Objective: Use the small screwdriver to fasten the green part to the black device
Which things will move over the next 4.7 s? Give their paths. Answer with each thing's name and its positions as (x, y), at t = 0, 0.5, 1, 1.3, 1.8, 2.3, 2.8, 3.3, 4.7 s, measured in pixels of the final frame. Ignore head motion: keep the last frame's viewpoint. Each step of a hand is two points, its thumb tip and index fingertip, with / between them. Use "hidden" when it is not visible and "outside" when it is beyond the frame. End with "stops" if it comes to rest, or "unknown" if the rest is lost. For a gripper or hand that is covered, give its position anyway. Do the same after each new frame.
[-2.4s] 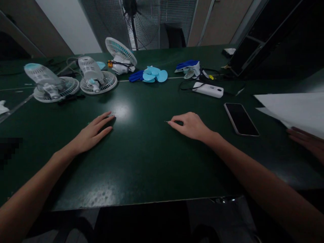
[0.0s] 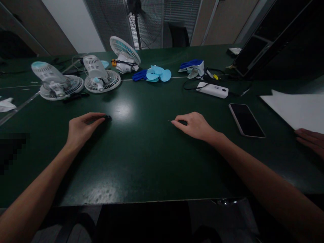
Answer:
small black screwdriver: (179, 122) (179, 122) (179, 122) (179, 122) (180, 122) (177, 127) (175, 133) (173, 134) (174, 128)
small black device: (107, 119) (107, 119) (107, 119) (107, 119) (106, 117) (148, 129) (154, 135) (155, 135) (89, 120)
small green circuit board: (107, 116) (107, 117) (106, 116) (106, 116) (106, 115) (151, 127) (158, 133) (159, 134) hidden
left hand: (105, 120)/(104, 115) (106, 121)/(104, 115) (105, 119)/(104, 116) (105, 119)/(103, 117) (105, 117)/(103, 116) (148, 132)/(152, 129) (159, 137)/(160, 133) (159, 137)/(161, 135) (91, 124)/(89, 116)
right hand: (174, 124)/(174, 125) (174, 123)/(174, 125) (174, 124)/(173, 125) (174, 123)/(174, 125) (173, 123)/(174, 125) (171, 130)/(171, 131) (169, 135)/(170, 136) (166, 136)/(166, 138) (169, 131)/(167, 131)

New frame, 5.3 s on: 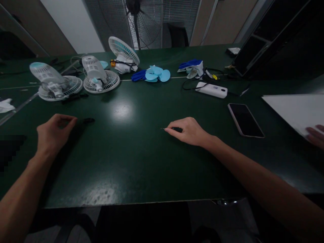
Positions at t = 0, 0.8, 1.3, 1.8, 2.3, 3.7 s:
small black device: (89, 121) (89, 121) (89, 121) (89, 121) (89, 121) (156, 134)
left hand: (78, 122)/(74, 119) (87, 121)/(85, 116) (88, 123)/(85, 117) (88, 123)/(87, 118) (87, 122)/(86, 119) (159, 136)/(161, 131)

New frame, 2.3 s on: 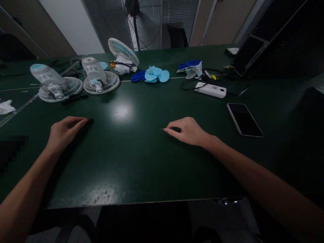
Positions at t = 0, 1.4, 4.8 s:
small black device: (90, 121) (155, 134) (91, 116)
left hand: (87, 123)/(86, 119) (158, 136)/(160, 132) (91, 117)/(90, 112)

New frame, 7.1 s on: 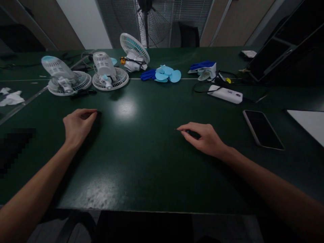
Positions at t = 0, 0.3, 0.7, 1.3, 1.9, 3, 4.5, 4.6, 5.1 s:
small black screwdriver: (187, 131) (184, 135) (183, 143) (184, 142) (183, 143) (188, 135) stops
small black device: (97, 113) (142, 130) (164, 139) (164, 141) (164, 141) (164, 140) (90, 117) (94, 117) (94, 117)
left hand: (98, 115)/(97, 111) (143, 130)/(147, 126) (168, 143)/(173, 135) (168, 143)/(173, 140) (169, 144)/(173, 141) (168, 143)/(173, 139) (90, 121)/(85, 115) (90, 123)/(85, 119) (85, 124)/(85, 121)
right hand: (184, 135)/(178, 129) (181, 138)/(174, 134) (179, 145)/(172, 141) (181, 143)/(175, 140) (180, 145)/(174, 142) (184, 138)/(182, 136) stops

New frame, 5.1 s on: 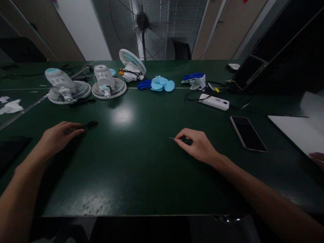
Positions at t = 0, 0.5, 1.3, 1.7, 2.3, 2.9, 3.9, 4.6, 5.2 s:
small black screwdriver: (182, 140) (182, 140) (182, 140) (182, 140) (182, 141) (180, 143) (178, 148) (172, 149) (181, 138)
small black device: (92, 124) (92, 124) (92, 124) (92, 124) (92, 124) (120, 132) (156, 146) (156, 147) (160, 146)
small green circuit board: hidden hidden hidden hidden hidden (122, 131) (161, 146) (161, 147) (153, 171)
left hand: (83, 131)/(83, 128) (83, 125)/(80, 121) (91, 124)/(89, 119) (90, 126)/(87, 120) (92, 126)/(88, 121) (120, 134)/(121, 130) (162, 150)/(164, 147) stops
right hand: (178, 142)/(175, 139) (178, 142)/(175, 140) (178, 142)/(175, 140) (177, 143)/(175, 140) (177, 143)/(175, 140) (175, 145)/(173, 142) (174, 150)/(173, 149) (170, 150)/(169, 150) (177, 140)/(175, 139)

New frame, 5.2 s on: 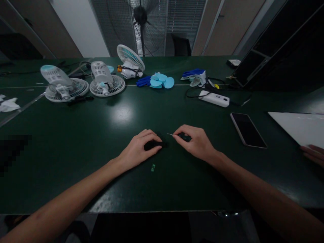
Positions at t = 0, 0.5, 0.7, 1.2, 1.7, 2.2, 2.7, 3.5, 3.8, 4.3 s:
small black screwdriver: (180, 136) (180, 137) (181, 138) (181, 138) (181, 138) (180, 138) (181, 138) (181, 137) (180, 137) (179, 144)
small black device: (159, 144) (140, 158) (112, 127) (101, 122) (103, 122) (103, 122) (103, 122) (103, 122) (102, 121) (158, 141)
small green circuit board: (153, 168) hidden hidden hidden hidden hidden (103, 119) (103, 118) (104, 119) (163, 141)
left hand: (160, 149)/(163, 145) (133, 163)/(142, 156) (111, 133)/(113, 124) (94, 125)/(98, 117) (91, 124)/(90, 122) (102, 122)/(101, 118) (101, 121)/(101, 116) (102, 122)/(101, 116) (103, 123)/(101, 118) (163, 144)/(166, 142)
right hand: (176, 138)/(175, 136) (176, 139)/(174, 137) (176, 139)/(174, 137) (176, 139)/(174, 138) (176, 140)/(174, 138) (176, 140)/(174, 138) (176, 140)/(174, 138) (176, 140)/(174, 138) (176, 140)/(173, 137) (175, 146)/(172, 144)

